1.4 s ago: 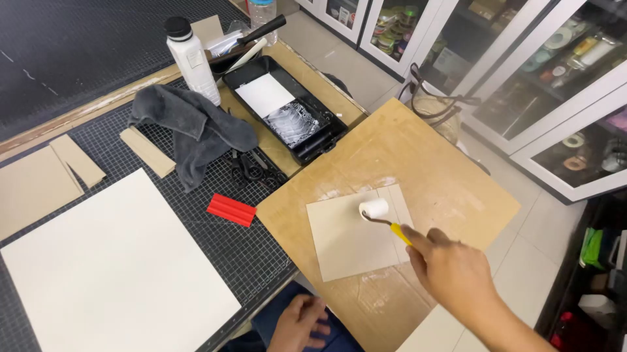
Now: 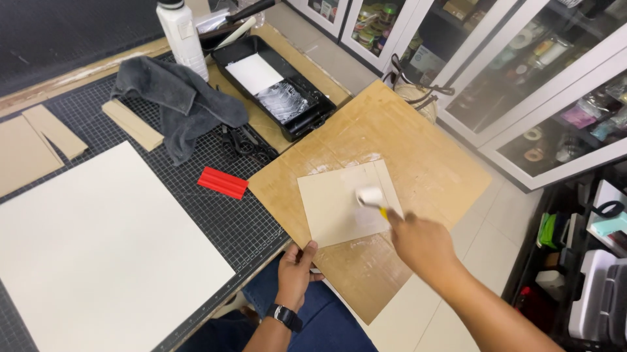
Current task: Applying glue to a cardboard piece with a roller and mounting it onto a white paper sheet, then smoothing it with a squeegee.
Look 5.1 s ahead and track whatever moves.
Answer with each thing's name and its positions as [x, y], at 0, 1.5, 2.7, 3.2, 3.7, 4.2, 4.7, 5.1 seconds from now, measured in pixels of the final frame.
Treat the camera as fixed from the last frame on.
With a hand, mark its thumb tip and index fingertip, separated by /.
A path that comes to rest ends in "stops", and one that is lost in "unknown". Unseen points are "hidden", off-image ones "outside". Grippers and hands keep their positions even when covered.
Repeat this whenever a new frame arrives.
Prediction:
small paint roller with yellow handle: [380, 208] [355, 222] [338, 234] [323, 204] [317, 194] [322, 209] [331, 253] [343, 243]
left hand: [313, 243]/[316, 244] [323, 256]/[316, 247] [323, 258]/[316, 248] [324, 258]/[317, 247] [330, 268]/[317, 243] [333, 273]/[313, 239] stops
right hand: [397, 228]/[392, 214] [373, 238]/[364, 224] [356, 249]/[353, 241] [337, 220]/[337, 210] [331, 210]/[331, 203] [339, 227]/[336, 217] [352, 271]/[350, 266] [365, 259]/[359, 253]

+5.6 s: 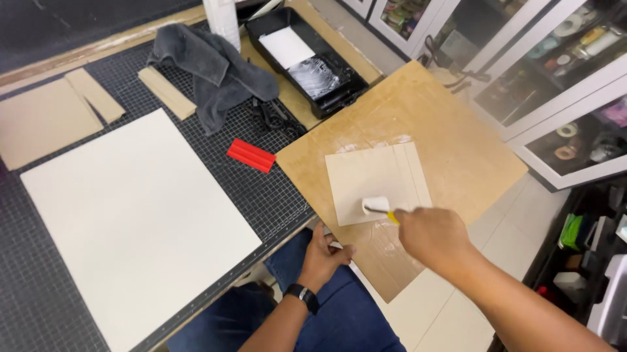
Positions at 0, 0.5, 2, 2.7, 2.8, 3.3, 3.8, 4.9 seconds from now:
small paint roller with yellow handle: [388, 213] [402, 193] [420, 157] [418, 159] [417, 156] [416, 154] [431, 210] [434, 202]
right hand: [411, 226]/[404, 224] [421, 204]/[417, 203] [440, 174]/[429, 166] [438, 175]/[424, 165] [436, 173]/[424, 161] [428, 168]/[423, 160] [454, 226]/[445, 215] [461, 218]/[445, 208]

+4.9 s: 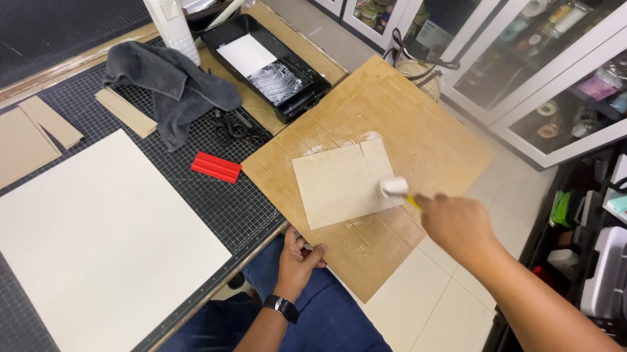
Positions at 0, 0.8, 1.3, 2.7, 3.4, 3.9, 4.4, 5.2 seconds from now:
small paint roller with yellow handle: [407, 197] [398, 176] [413, 206] [391, 200] [388, 181] [407, 212] [403, 194] [360, 157]
right hand: [433, 211]/[418, 201] [425, 192]/[408, 181] [436, 223]/[429, 215] [411, 216]/[401, 206] [405, 195]/[400, 188] [430, 228]/[421, 219] [427, 216]/[416, 200] [372, 173]/[371, 164]

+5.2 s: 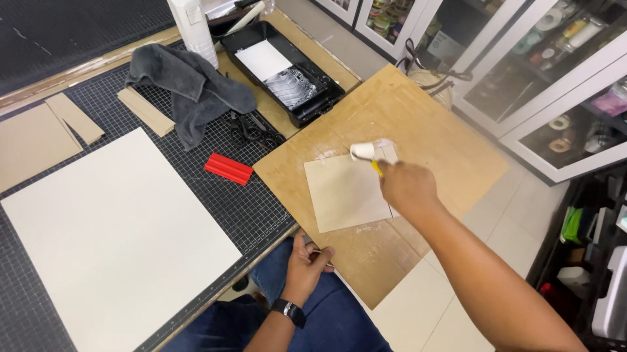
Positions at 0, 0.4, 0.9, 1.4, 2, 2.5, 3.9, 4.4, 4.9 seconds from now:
small paint roller with yellow handle: [372, 162] [405, 233] [339, 222] [342, 221] [398, 162] [353, 150] [349, 178] [352, 195] [343, 209]
right hand: [384, 178]/[383, 170] [433, 255]/[419, 232] [368, 221]/[342, 219] [372, 223]/[354, 220] [433, 162]/[412, 154] [382, 145]/[361, 138] [379, 180]/[359, 171] [384, 197]/[357, 189] [375, 210]/[347, 205]

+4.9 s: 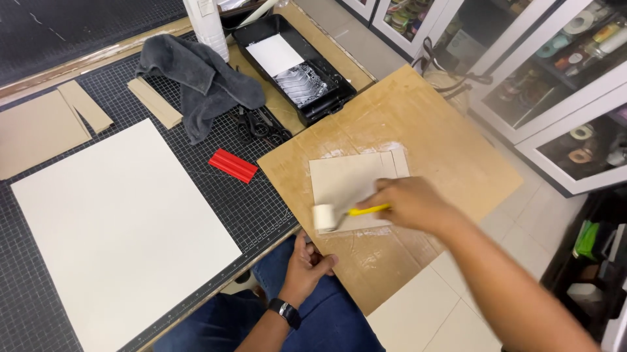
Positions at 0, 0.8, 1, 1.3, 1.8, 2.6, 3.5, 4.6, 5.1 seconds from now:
small paint roller with yellow handle: [348, 213] [319, 110] [308, 95] [306, 104] stops
narrow cardboard strip: [402, 167] [402, 167] [402, 167] [402, 167] [421, 175] [426, 148] [479, 122] [50, 285] [49, 285]
left hand: [336, 258]/[316, 226] [334, 257]/[318, 229] [329, 257]/[318, 232] [303, 251]/[301, 237] [384, 156]/[400, 139] [411, 154]/[435, 146] [452, 155]/[438, 97] [49, 307]/[45, 291] [65, 300]/[63, 284]
right hand: [380, 216]/[353, 209] [341, 126]/[330, 107] [316, 111]/[315, 94] [346, 145]/[346, 136] [415, 238]/[412, 230] [446, 183]/[443, 175] [456, 188]/[458, 180] [78, 282]/[86, 261] [79, 278]/[88, 261]

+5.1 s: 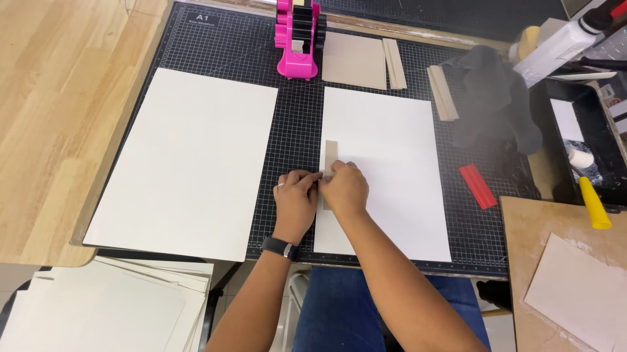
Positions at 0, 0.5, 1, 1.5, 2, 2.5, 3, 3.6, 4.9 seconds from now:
square cardboard panel: [580, 295] [580, 295] [580, 295] [580, 295] [580, 295] [580, 295] [580, 295] [580, 295] [596, 307]
left hand: [314, 188]/[320, 177] [310, 190]/[319, 177] [312, 192]/[320, 179] [313, 192]/[320, 179] [315, 216]/[325, 206] [319, 231]/[328, 215] [483, 272]/[496, 251] [545, 297]/[533, 248] [562, 285]/[556, 261]
right hand: [325, 179]/[332, 172] [323, 181]/[331, 172] [324, 185]/[332, 177] [323, 185]/[330, 179] [341, 165]/[338, 160] [340, 162]/[340, 139] [556, 305]/[554, 308] outside outside

